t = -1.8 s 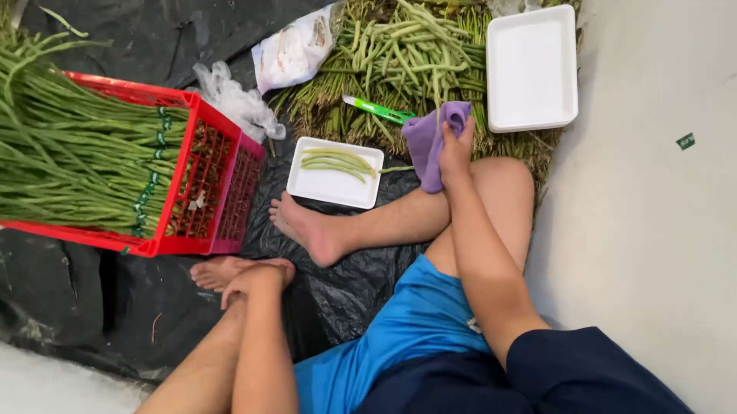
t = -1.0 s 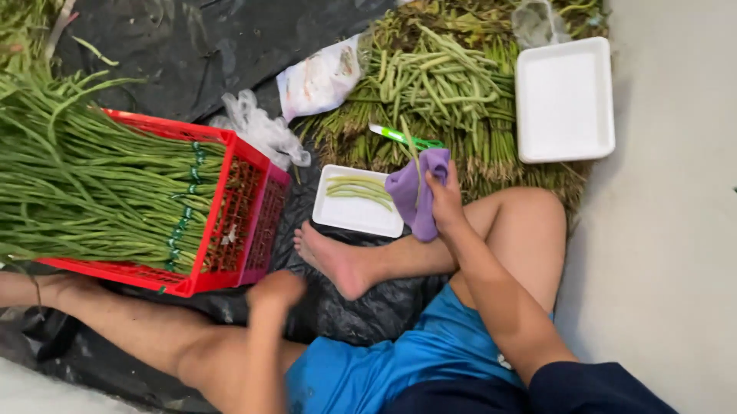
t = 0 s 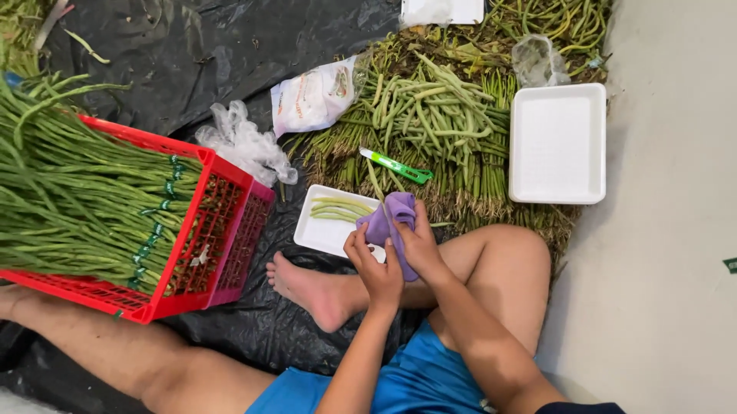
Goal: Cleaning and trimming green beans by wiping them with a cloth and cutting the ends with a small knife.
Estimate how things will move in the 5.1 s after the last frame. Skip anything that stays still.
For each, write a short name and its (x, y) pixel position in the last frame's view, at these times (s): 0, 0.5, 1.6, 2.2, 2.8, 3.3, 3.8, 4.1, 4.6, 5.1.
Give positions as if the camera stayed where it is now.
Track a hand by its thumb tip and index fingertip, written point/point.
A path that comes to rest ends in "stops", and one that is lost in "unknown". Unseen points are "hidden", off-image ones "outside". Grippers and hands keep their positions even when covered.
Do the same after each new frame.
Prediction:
purple cloth: (393, 225) (397, 222) (377, 231) (376, 231) (375, 233) (368, 238) (369, 245) (373, 229) (372, 239) (376, 232)
pale green bean with a brown spot: (380, 198) (384, 197) (358, 219) (356, 223) (355, 221) (343, 222) (297, 229) (304, 225) (365, 209) (377, 206)
left hand: (390, 240)/(368, 223) (395, 233)/(390, 217) (367, 238)/(366, 230) (369, 237)/(366, 234) (368, 237)/(366, 230) (349, 234)/(351, 233) (303, 234)/(304, 231) (306, 236)/(307, 228) (369, 237)/(365, 216) (376, 242)/(377, 221)
right hand: (390, 220)/(394, 210) (394, 218)/(396, 206) (377, 239)/(373, 224) (376, 240)/(373, 224) (376, 244)/(373, 226) (368, 250)/(365, 231) (375, 252)/(369, 229) (396, 213)/(390, 204) (374, 234)/(384, 206) (379, 228)/(390, 202)

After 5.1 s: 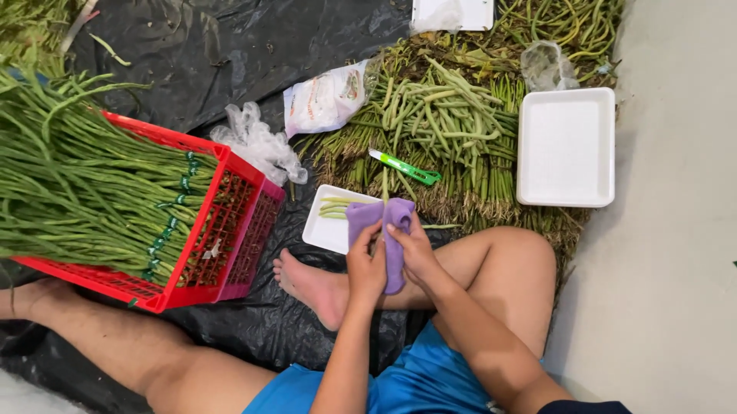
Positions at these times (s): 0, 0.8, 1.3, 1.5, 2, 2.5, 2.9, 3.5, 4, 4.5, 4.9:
purple cloth: (383, 232) (410, 212) (406, 203) (401, 206) (385, 232) (393, 228) (404, 210) (382, 233) (407, 217) (386, 225) (382, 235)
pale green bean with a brown spot: (385, 207) (412, 223) (350, 198) (339, 196) (377, 206) (396, 212) (375, 211) (384, 210) (405, 222) (343, 198) (380, 214)
left hand: (383, 241)/(385, 222) (400, 249)/(407, 230) (352, 238)/(343, 215) (345, 241)/(336, 216) (370, 238)/(368, 220) (390, 246)/(392, 243) (370, 240)/(377, 230) (386, 252)/(383, 240) (394, 250)/(401, 248) (343, 236)/(356, 237) (382, 242)/(385, 237)
right hand: (386, 229)/(397, 204) (428, 194)/(437, 183) (436, 187)/(441, 177) (430, 188)/(432, 180) (390, 224)/(390, 208) (402, 215)/(408, 197) (423, 200)/(419, 192) (385, 233)/(389, 209) (428, 198)/(436, 184) (396, 211)/(397, 193) (386, 231)/(390, 206)

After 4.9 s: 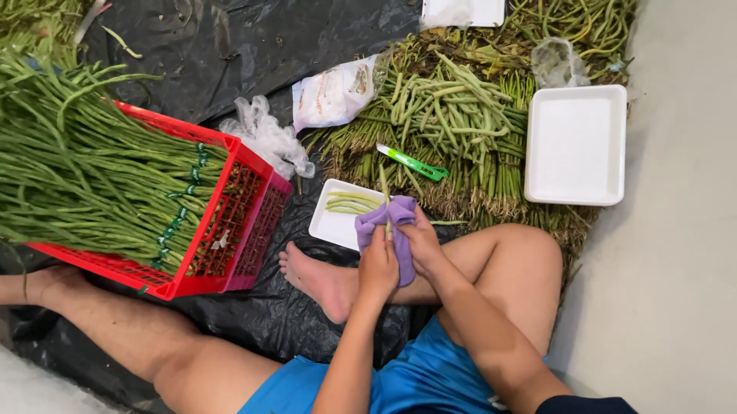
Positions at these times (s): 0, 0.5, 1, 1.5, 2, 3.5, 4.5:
purple cloth: (389, 229) (405, 225) (405, 220) (388, 233) (396, 225) (387, 223) (390, 222)
pale green bean with a brown spot: (388, 208) (411, 210) (414, 211) (383, 209) (401, 211) (384, 200) (394, 202)
left hand: (389, 235)/(393, 230) (403, 242)/(407, 248) (402, 246)/(408, 252) (384, 238)/(396, 237) (394, 243)/(402, 248) (382, 239)/(393, 235) (386, 240)/(396, 241)
right hand: (394, 226)/(399, 200) (415, 210)/(424, 191) (423, 204)/(431, 188) (388, 228)/(394, 204) (403, 211)/(412, 192) (396, 212)/(403, 192) (400, 206)/(408, 185)

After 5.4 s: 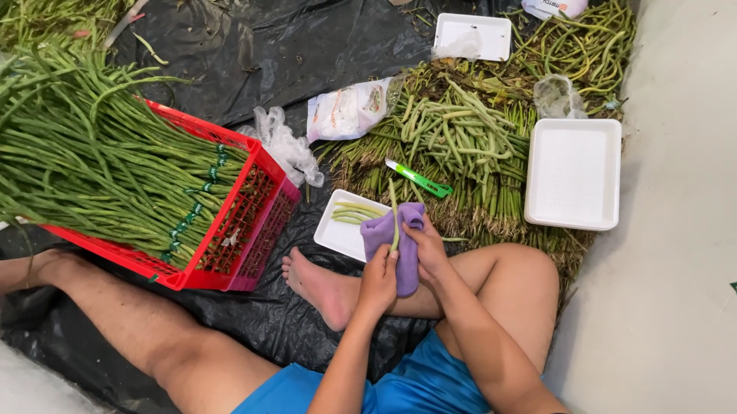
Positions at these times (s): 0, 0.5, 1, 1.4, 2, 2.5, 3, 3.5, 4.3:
purple cloth: (395, 238) (392, 247) (398, 244) (411, 238) (433, 225) (394, 249) (398, 239) (412, 239) (409, 242)
pale green bean with a brown spot: (396, 219) (385, 217) (398, 221) (417, 220) (435, 228) (391, 213) (402, 210) (418, 217) (415, 218)
left hand: (394, 252)/(404, 255) (389, 249)/(400, 254) (398, 250)/(408, 256) (411, 257)/(416, 267) (416, 257)/(425, 266) (390, 250)/(393, 247) (395, 256)/(401, 260) (406, 259)/(406, 274) (406, 264)/(407, 273)
right hand: (406, 228)/(411, 209) (392, 243)/(397, 216) (401, 236)/(409, 214) (423, 225)/(430, 208) (458, 208)/(463, 198) (400, 242)/(404, 219) (400, 237)/(409, 214) (423, 226)/(432, 208) (414, 237)/(423, 214)

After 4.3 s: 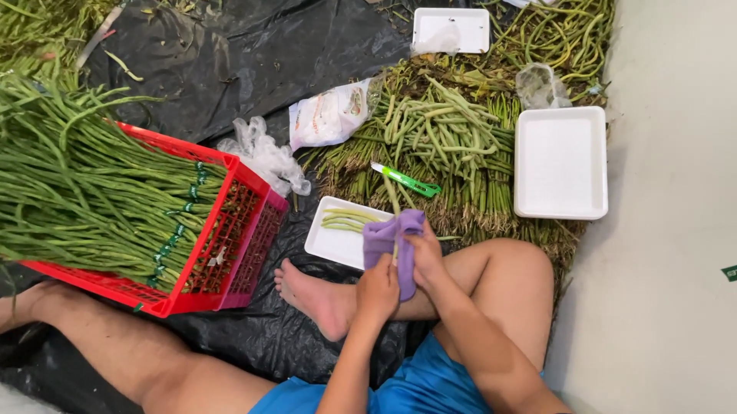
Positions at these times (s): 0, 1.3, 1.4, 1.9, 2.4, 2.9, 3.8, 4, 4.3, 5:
purple cloth: (394, 243) (396, 244) (398, 243) (404, 240) (399, 235) (381, 250) (410, 246) (411, 243) (407, 226) (388, 324)
pale green bean with a brown spot: (397, 219) (404, 223) (407, 220) (408, 228) (371, 213) (376, 217) (414, 239) (419, 246) (367, 221) (325, 224)
left hand: (391, 265)/(394, 274) (391, 266)/(393, 276) (394, 266)/(393, 278) (399, 272)/(397, 284) (377, 256)/(386, 266) (381, 257)/(392, 266) (391, 275)/(393, 292) (397, 277)/(397, 295) (357, 262)/(361, 281) (324, 257)/(330, 272)
right hand: (398, 237)/(406, 213) (409, 226)/(415, 209) (413, 225)/(418, 209) (413, 221)/(420, 212) (410, 213)/(417, 203) (383, 240)/(393, 212) (426, 222)/(426, 212) (435, 215)/(436, 206) (437, 202)/(433, 196) (369, 295)/(367, 285)

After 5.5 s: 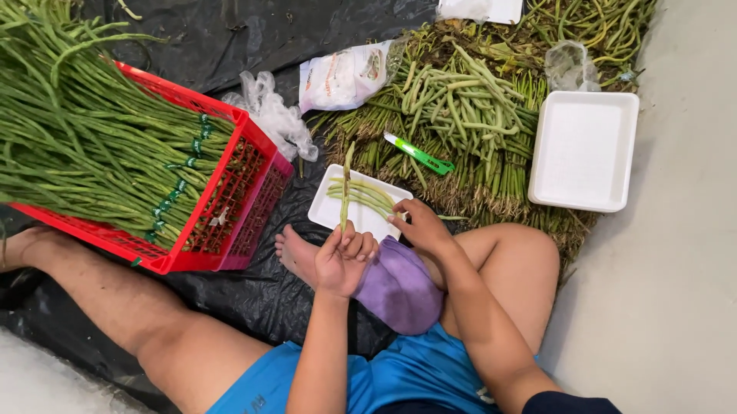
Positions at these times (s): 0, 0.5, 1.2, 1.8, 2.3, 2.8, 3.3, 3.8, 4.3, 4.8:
purple cloth: (400, 289) (400, 289) (400, 289) (400, 289) (400, 289) (399, 287) (391, 238) (390, 233) (394, 236) (399, 227)
pale green bean with a brown spot: (347, 190) (384, 195) (415, 205) (394, 211) (386, 216) (358, 202) (371, 200) (382, 199) (389, 199) (399, 191)
left hand: (337, 226)/(341, 245) (353, 236)/(351, 254) (392, 239)/(397, 246) (389, 238)/(392, 231) (383, 234)/(380, 230) (358, 222)/(354, 220) (366, 220)/(364, 219) (377, 226)/(384, 218) (387, 231)/(389, 241) (389, 230)/(393, 243)
right hand: (391, 221)/(394, 212) (412, 191)/(406, 180) (420, 195)/(433, 165) (396, 208)/(398, 187) (388, 213)/(385, 203) (389, 265)/(390, 246) (398, 220)/(393, 214) (398, 214)/(395, 206) (390, 213)/(400, 214) (397, 206)/(407, 206)

